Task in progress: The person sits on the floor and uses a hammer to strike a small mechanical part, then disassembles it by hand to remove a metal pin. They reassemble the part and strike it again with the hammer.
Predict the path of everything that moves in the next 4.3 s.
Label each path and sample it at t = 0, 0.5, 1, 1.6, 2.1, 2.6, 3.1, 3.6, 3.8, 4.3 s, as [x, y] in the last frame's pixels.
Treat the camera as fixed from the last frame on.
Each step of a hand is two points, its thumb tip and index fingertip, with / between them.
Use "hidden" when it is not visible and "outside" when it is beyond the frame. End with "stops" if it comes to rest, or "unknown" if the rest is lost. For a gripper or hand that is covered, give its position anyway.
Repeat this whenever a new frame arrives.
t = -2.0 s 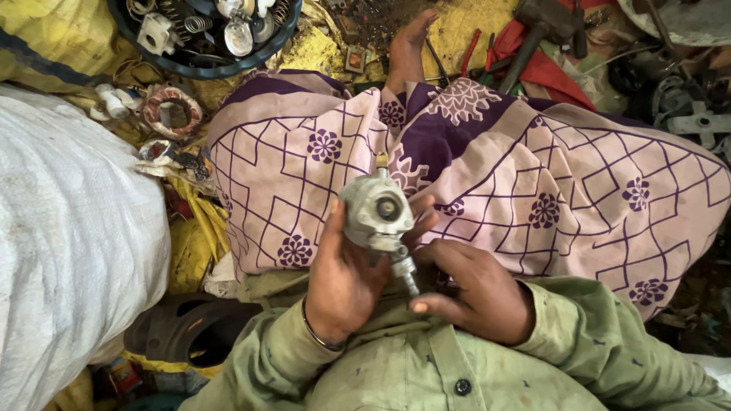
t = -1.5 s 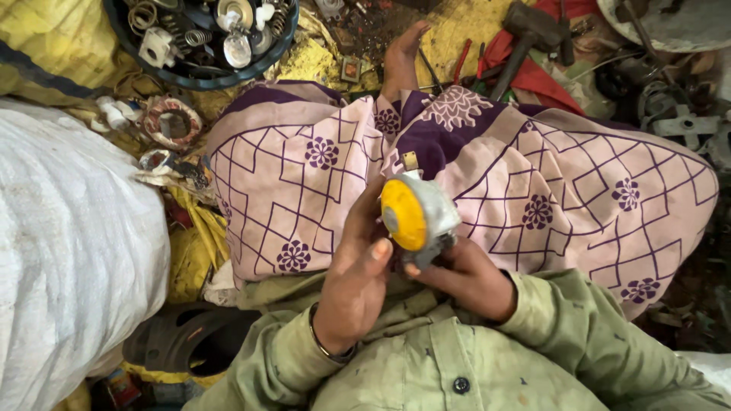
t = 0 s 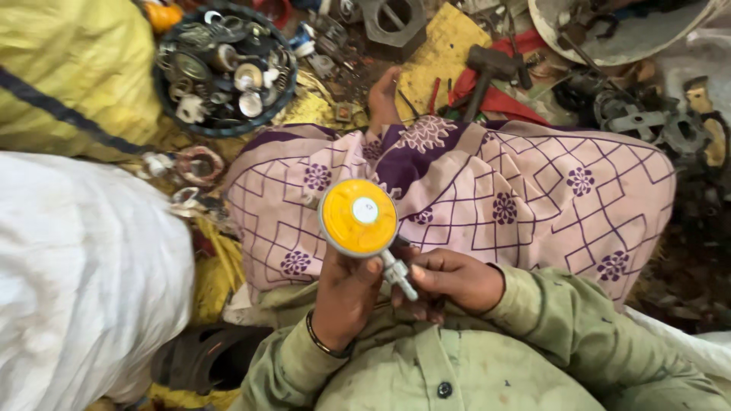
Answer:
grey metal gas regulator with yellow cap: [360, 223] [299, 235] [323, 241] [329, 131] [390, 82] [398, 109] [388, 102] [380, 93] [385, 97] [389, 114]
left hand: [376, 257]/[375, 216] [307, 274]/[313, 243] [292, 267]/[351, 256] [337, 154]/[347, 146] [402, 109]/[411, 81] [408, 128]/[417, 97] [381, 121]/[401, 111] [375, 117]/[410, 89] [377, 119]/[420, 87] [380, 139]/[416, 117]
right hand: [415, 269]/[399, 299] [380, 282]/[385, 281] [402, 225]/[402, 216] [355, 154]/[368, 149] [420, 111]/[416, 119] [431, 122]/[421, 137] [437, 111]/[423, 125] [421, 122]/[404, 145] [418, 124]/[388, 146] [410, 151]/[398, 161]

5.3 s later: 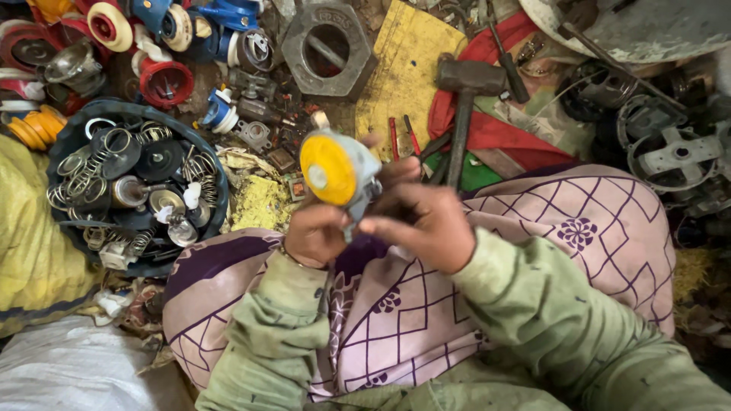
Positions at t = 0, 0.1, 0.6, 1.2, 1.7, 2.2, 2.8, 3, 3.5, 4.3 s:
grey metal gas regulator with yellow cap: [338, 171] [335, 144] [311, 74] [305, 102] [310, 73] [326, 63] [316, 73] [331, 43] [377, 23] [353, 59]
small dark sledge hammer: [465, 103] [465, 103] [465, 103] [463, 101] [470, 95] [480, 90] [529, 66] [523, 47] [520, 81] [472, 52]
left hand: [336, 224]/[373, 142] [345, 187]/[357, 140] [333, 104]/[280, 60] [334, 110]/[333, 120] [322, 102]/[305, 102] [333, 103]/[310, 94] [345, 61]/[357, 62] [369, 41]/[375, 47] [410, 50]/[404, 57] [369, 103]/[367, 116]
right hand: [370, 224]/[380, 210] [403, 188]/[413, 174] [442, 121]/[445, 129] [436, 140]/[465, 125] [447, 122]/[475, 109] [447, 105]/[479, 98] [507, 81]/[498, 69] [516, 61]/[512, 50] [500, 71]/[503, 70] [452, 102]/[475, 68]

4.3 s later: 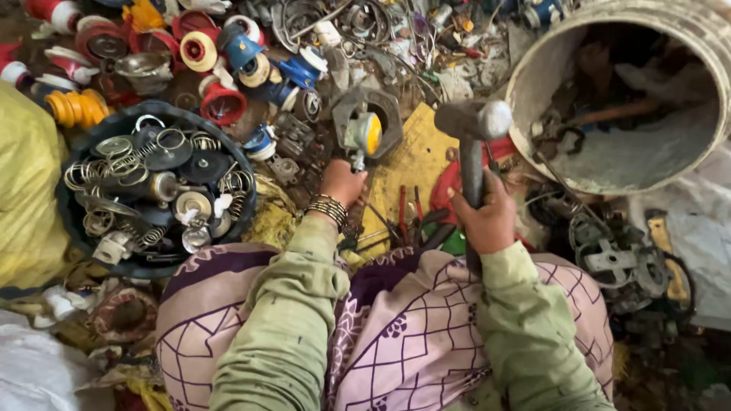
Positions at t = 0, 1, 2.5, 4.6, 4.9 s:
grey metal gas regulator with yellow cap: [362, 135] [379, 136] [377, 135] [384, 131] [384, 134]
small dark sledge hammer: [472, 154] [598, 61] [716, 68] [440, 132] outside
left hand: [366, 172]/[361, 183] [376, 172]/[375, 180] [379, 168]/[378, 173] [385, 167]/[385, 175] [383, 167]/[384, 175]
right hand: [448, 186]/[469, 166] [471, 140]/[486, 140] outside/[609, 145] [439, 163]/[442, 179] [676, 108]/[594, 117]

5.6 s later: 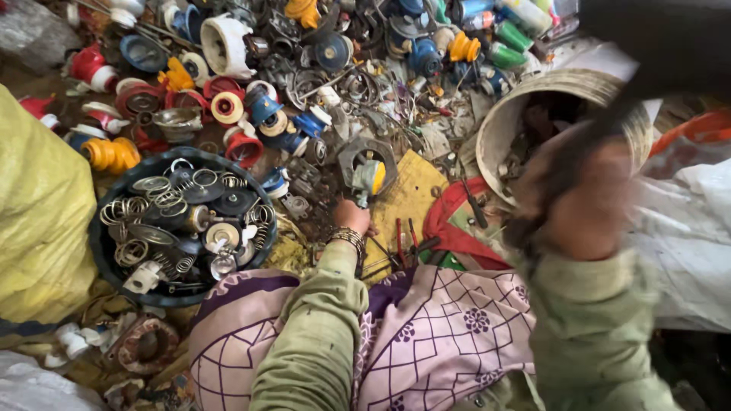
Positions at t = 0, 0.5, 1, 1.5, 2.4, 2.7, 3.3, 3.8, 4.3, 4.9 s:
grey metal gas regulator with yellow cap: [368, 179] [368, 187] [374, 179] [391, 202] [351, 170] [352, 171] [327, 201] [350, 186] [367, 190] [361, 185]
small dark sledge hammer: [623, 103] [386, 193] [649, 106] [443, 170] [419, 201] [467, 198] [450, 234] [440, 238] stops
left hand: [370, 205]/[370, 215] [369, 201]/[364, 211] [377, 207]/[375, 219] [383, 210]/[378, 219] [363, 201]/[358, 207] [374, 206]/[364, 212] [343, 216]/[313, 190] [369, 204]/[337, 162] [382, 204]/[357, 163] [384, 199]/[348, 164]
right hand: [602, 160]/[547, 165] [390, 210]/[403, 233] [569, 157]/[519, 169] [453, 189]/[444, 220] [420, 210]/[430, 238] [469, 209]/[462, 234] [432, 227]/[435, 237] [424, 235]/[426, 243] stops

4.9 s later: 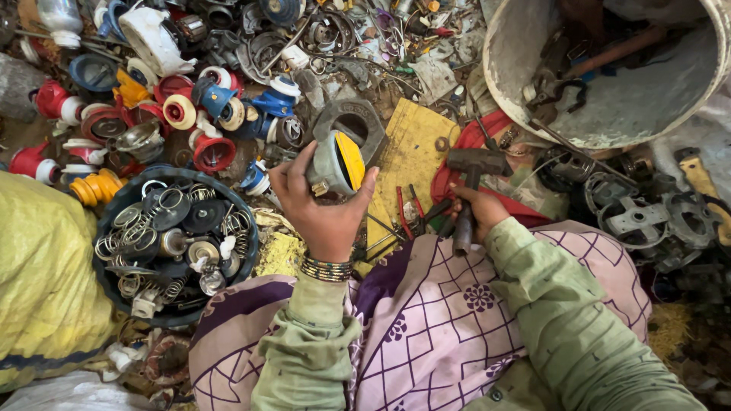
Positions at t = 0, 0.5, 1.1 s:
grey metal gas regulator with yellow cap: [337, 164] [348, 173] [354, 173]
left hand: [371, 171]/[313, 146] [375, 184]/[329, 151] [379, 187]/[332, 154]

